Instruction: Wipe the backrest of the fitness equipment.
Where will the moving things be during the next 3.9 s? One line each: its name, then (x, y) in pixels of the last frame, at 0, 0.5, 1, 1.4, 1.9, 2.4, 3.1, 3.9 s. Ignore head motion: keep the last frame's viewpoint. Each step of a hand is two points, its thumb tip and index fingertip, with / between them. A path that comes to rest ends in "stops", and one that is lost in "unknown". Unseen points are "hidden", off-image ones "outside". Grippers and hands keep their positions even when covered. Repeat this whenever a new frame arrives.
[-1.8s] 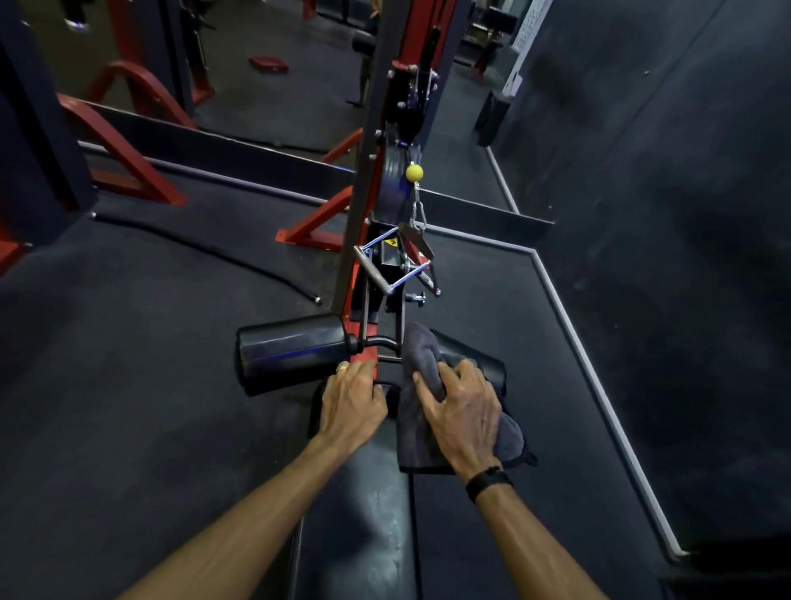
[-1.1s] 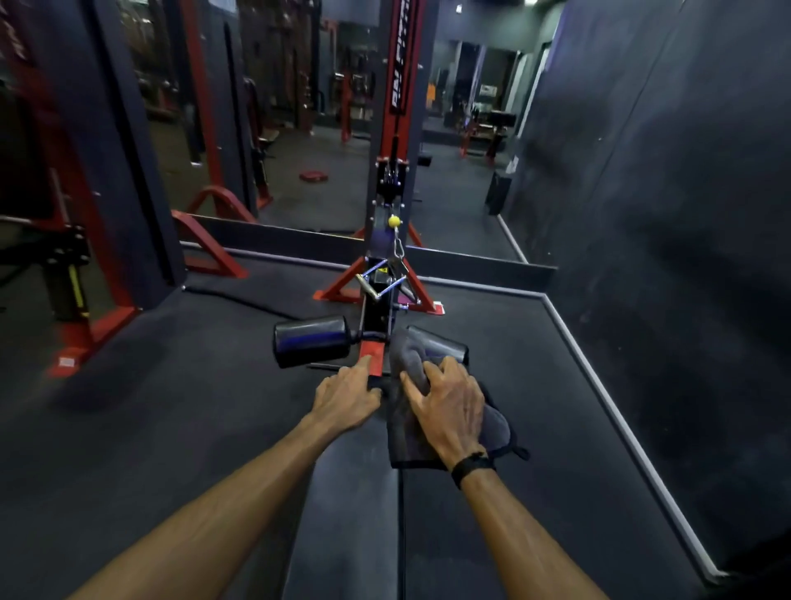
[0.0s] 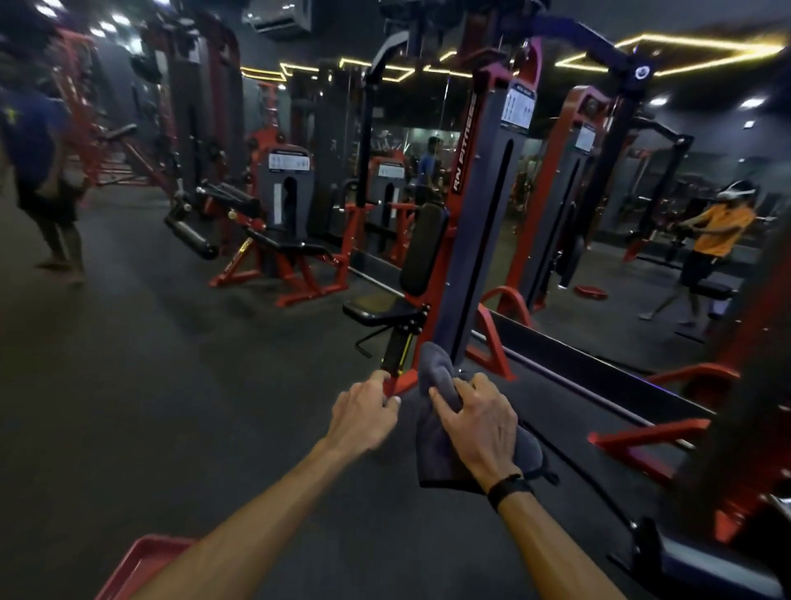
gray and green microfiber cloth: (450, 426) (373, 280) (362, 238) (390, 221) (417, 205) (432, 202) (435, 204) (439, 226)
left hand: (395, 396)/(386, 374) (345, 257)/(339, 247) (332, 223)/(329, 215) (366, 219)/(366, 212) (400, 199)/(401, 194) (418, 188)/(425, 193) (429, 193)/(436, 196) (440, 203)/(447, 202)
right hand: (437, 396)/(454, 401) (366, 260)/(377, 265) (358, 227)/(366, 230) (388, 212)/(395, 214) (417, 196)/(422, 200) (419, 203)/(427, 202) (432, 197)/(440, 199) (445, 219)/(452, 226)

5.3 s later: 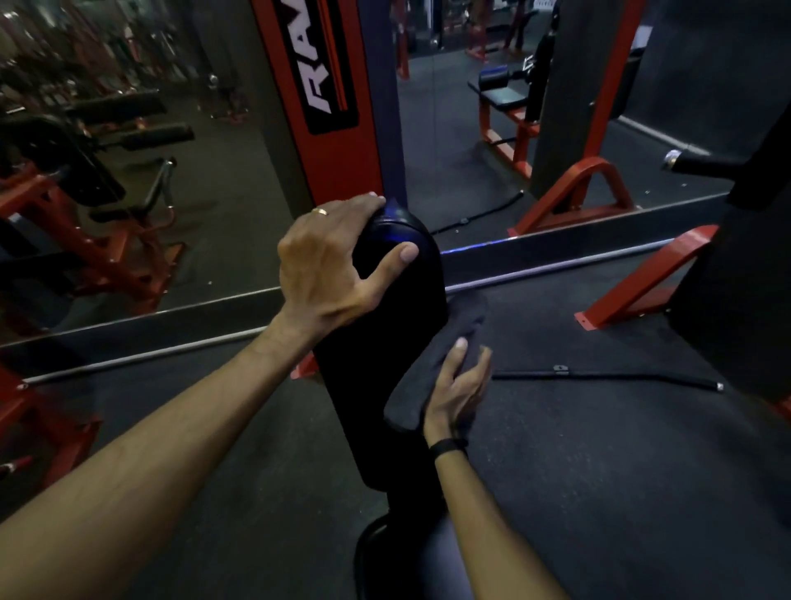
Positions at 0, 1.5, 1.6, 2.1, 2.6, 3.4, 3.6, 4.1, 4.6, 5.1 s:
gray and green microfiber cloth: (439, 369) (367, 402) (375, 423) (372, 445) (313, 320) (324, 237) (364, 220) (366, 228) (313, 242) (432, 258)
left hand: (411, 235)/(378, 195) (246, 383)/(256, 371) (253, 412)/(261, 402) (247, 449)/(254, 435) (170, 309)/(195, 284) (199, 199)/(246, 173) (218, 181)/(268, 156) (286, 138)/(369, 115) (260, 139)/(369, 137) (283, 159)/(385, 156)
right hand: (468, 339)/(465, 352) (326, 439)/(356, 423) (341, 448)/(355, 462) (361, 494)/(355, 488) (284, 340)/(289, 319) (280, 230)/(330, 198) (356, 186)/(411, 186) (352, 214)/(393, 210) (286, 228)/(346, 231) (426, 229)/(461, 252)

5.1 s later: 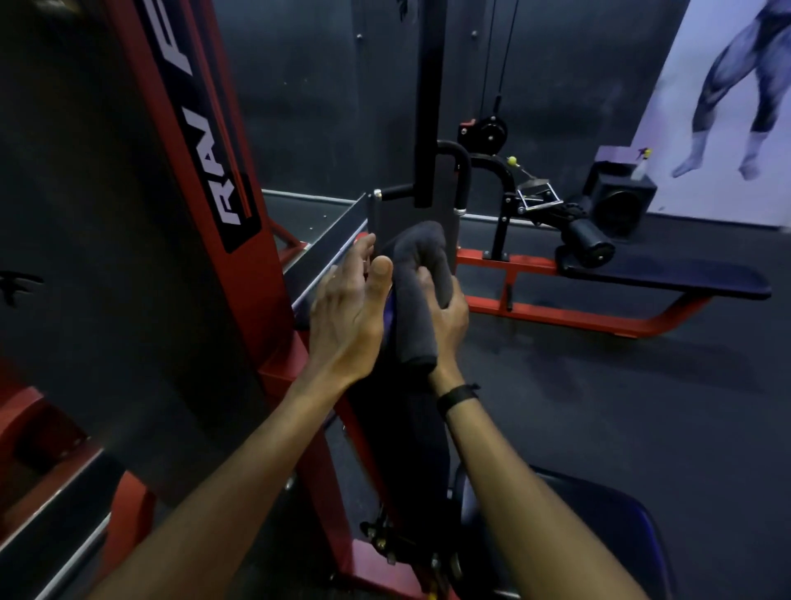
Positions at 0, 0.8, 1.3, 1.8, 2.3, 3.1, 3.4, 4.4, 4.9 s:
gray and green microfiber cloth: (418, 291) (433, 367) (430, 354) (426, 309) (425, 357) (442, 388) (434, 442) (463, 444) (453, 421)
left hand: (384, 252)/(374, 233) (418, 285)/(390, 254) (421, 284)/(397, 271) (451, 297)/(397, 268) (445, 306)/(397, 271) (438, 328)/(415, 294) (436, 325)/(412, 298) stops
right hand: (422, 269)/(420, 279) (442, 351)/(435, 360) (444, 331)/(434, 344) (436, 287)/(426, 301) (416, 334)/(424, 346) (454, 365)/(444, 379) (444, 422)/(440, 424) (463, 429)/(453, 445) (455, 397)/(451, 421)

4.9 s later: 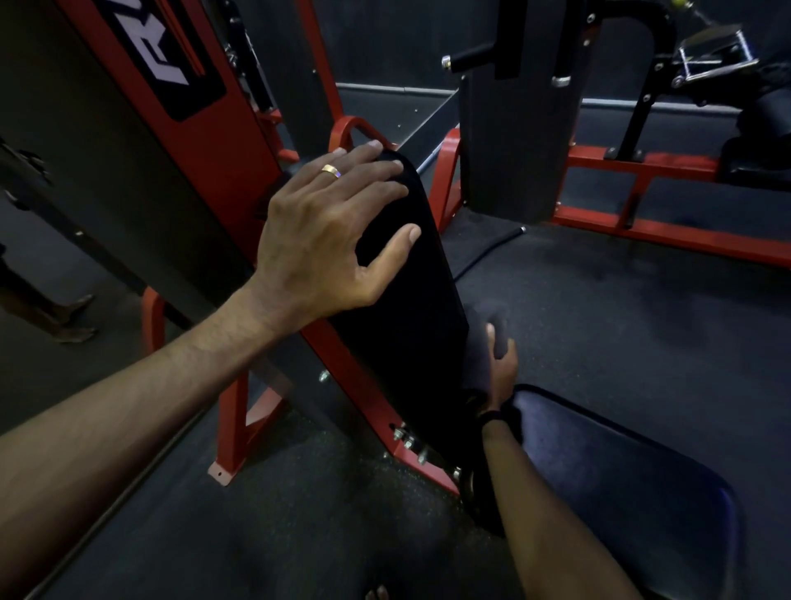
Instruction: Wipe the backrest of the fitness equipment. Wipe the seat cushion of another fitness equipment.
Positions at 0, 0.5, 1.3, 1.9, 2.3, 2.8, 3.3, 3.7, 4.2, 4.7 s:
gray and green microfiber cloth: (482, 346) (434, 345) (387, 220) (396, 253) (452, 306) outside outside (706, 535) (611, 488) (525, 456)
left hand: (410, 214)/(393, 186) (414, 204)/(392, 146) (352, 158)/(319, 101) (356, 316)/(332, 288) (430, 265)/(427, 193) outside outside (694, 542)/(591, 571) (629, 588)/outside (595, 559)/outside
right hand: (488, 321)/(481, 346) (446, 320)/(451, 329) (366, 186)/(408, 203) (387, 198)/(415, 221) (472, 241)/(511, 160) (761, 563)/(760, 538) outside (701, 490)/(615, 426) (645, 568)/(574, 486) (528, 485)/(489, 432)

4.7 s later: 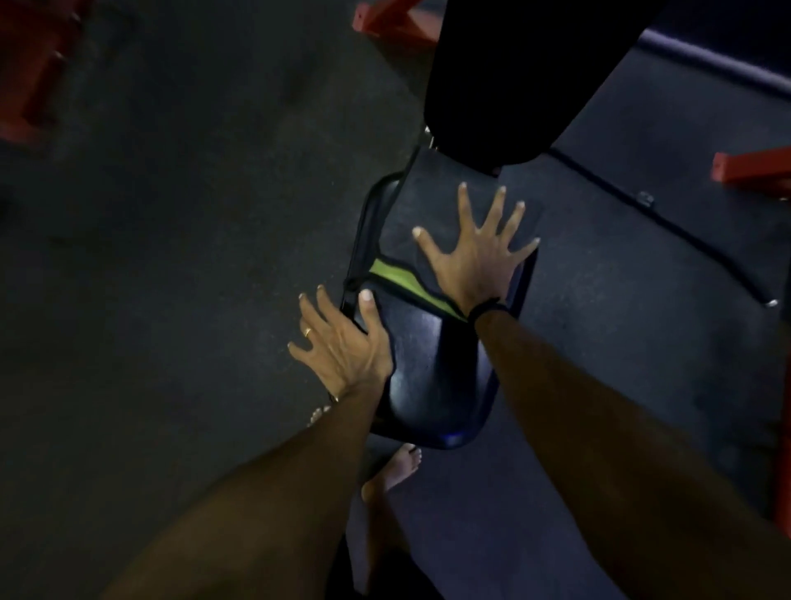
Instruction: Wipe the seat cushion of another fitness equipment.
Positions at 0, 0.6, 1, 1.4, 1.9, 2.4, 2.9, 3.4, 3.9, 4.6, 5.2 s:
gray and green microfiber cloth: (447, 233) (447, 216) (464, 323) (489, 239) (466, 338) (470, 332) (481, 228) (399, 208) (392, 231) (422, 398) (495, 298)
left hand: (361, 294)/(319, 292) (364, 294)/(322, 291) (361, 294)/(324, 294) (364, 294)/(327, 296) (366, 293)/(331, 297) (363, 294)/(331, 298) (364, 295)/(332, 298) (363, 292)/(325, 294) (347, 302)/(309, 287) (287, 297)/(256, 289) (322, 308)/(303, 331)
right hand: (417, 232)/(466, 189) (436, 187)/(475, 188) (455, 308)/(495, 304) (499, 203)/(531, 194) (482, 306)/(521, 291) (487, 309)/(521, 295) (479, 177)/(511, 187) (358, 183)/(388, 162) (337, 243)/(355, 217) (386, 452)/(376, 412) (522, 265)/(549, 258)

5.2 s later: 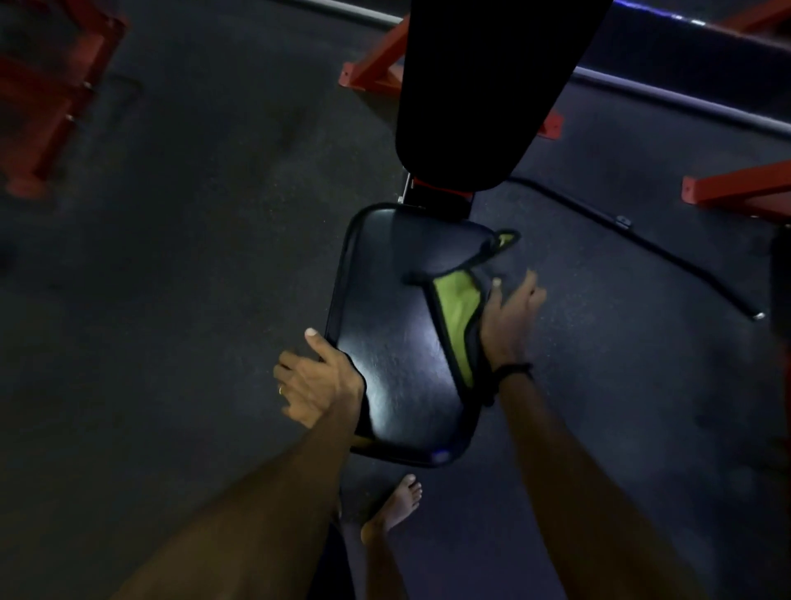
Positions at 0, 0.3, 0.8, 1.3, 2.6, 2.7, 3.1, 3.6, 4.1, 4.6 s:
gray and green microfiber cloth: (476, 315) (478, 263) (454, 266) (417, 358) (397, 419) (404, 426) (380, 466) (265, 483) outside hidden
left hand: (307, 331)/(290, 356) (309, 329)/(295, 353) (310, 329)/(297, 351) (307, 331)/(297, 349) (238, 369)/(262, 355) (232, 374)/(248, 364) (253, 404)/(264, 399) (101, 493)/(124, 402) unknown
right hand: (497, 282)/(523, 275) (475, 221)/(513, 225) (436, 234)/(462, 231) (399, 324)/(422, 316) (369, 399)/(391, 381) (380, 406)/(405, 392) (347, 441)/(383, 429) (205, 459)/(263, 402) unknown

